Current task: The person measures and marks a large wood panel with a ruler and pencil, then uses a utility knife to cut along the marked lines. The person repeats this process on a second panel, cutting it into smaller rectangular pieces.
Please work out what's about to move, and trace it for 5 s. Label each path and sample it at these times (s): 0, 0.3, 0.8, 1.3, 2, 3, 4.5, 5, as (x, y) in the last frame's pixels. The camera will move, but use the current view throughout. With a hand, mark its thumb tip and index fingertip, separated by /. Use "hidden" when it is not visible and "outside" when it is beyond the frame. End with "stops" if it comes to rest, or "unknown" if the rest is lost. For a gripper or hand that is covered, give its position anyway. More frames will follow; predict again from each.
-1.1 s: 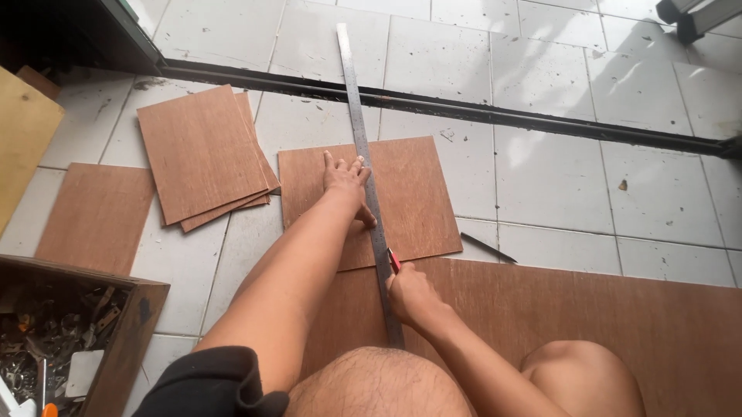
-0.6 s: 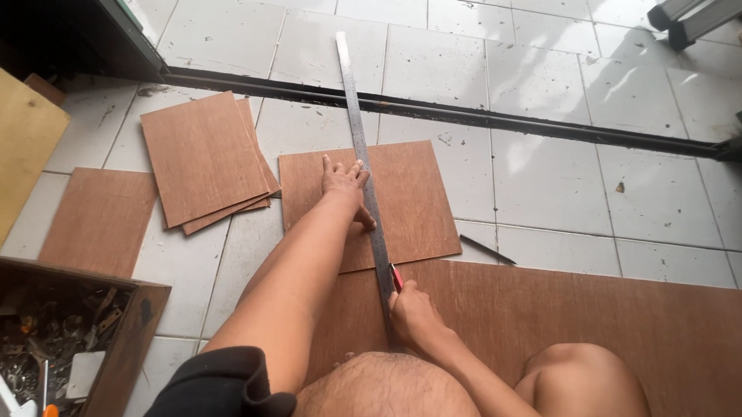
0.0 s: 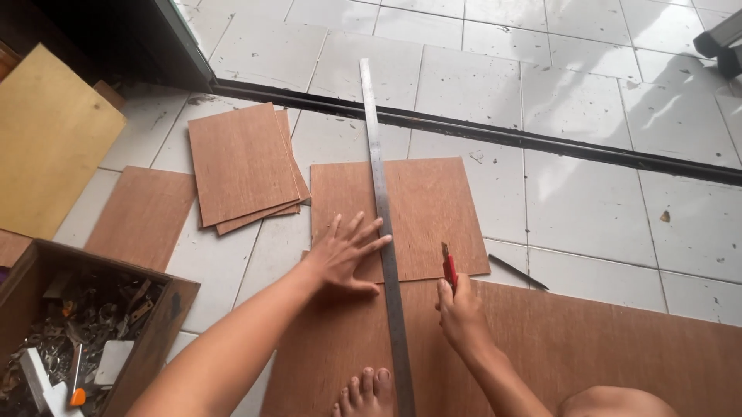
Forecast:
red utility knife: (450, 269) (426, 212) (403, 158) (402, 158) (403, 158) (410, 186) (435, 300) (426, 203)
left hand: (375, 294)/(390, 235) (380, 279)/(380, 226) (384, 271)/(381, 218) stops
right hand: (443, 281)/(441, 294) (419, 220)/(417, 229) (402, 162)/(406, 175) (401, 162)/(404, 176) (403, 164)/(406, 176) (406, 200)/(416, 208) (432, 310)/(428, 326) (413, 213)/(421, 222)

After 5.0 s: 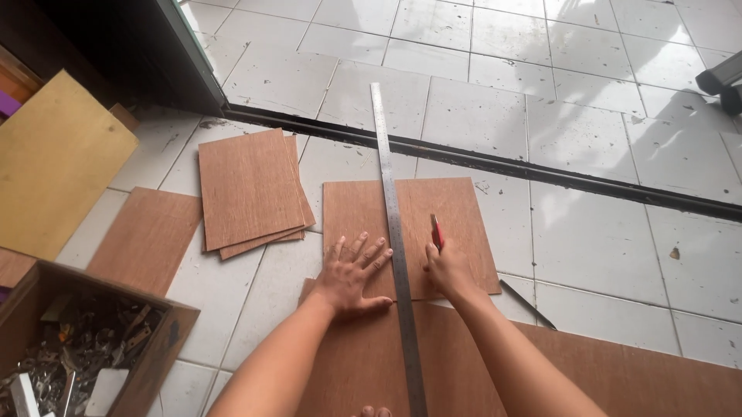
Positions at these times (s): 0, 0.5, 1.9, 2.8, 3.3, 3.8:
red utility knife: (437, 235) (413, 189) (416, 211) (432, 318) (483, 306) (507, 257)
right hand: (424, 245)/(432, 254) (408, 197)/(419, 203) (408, 228)/(420, 236) (435, 330)/(438, 338) (466, 314)/(472, 331) (498, 266)/(508, 270)

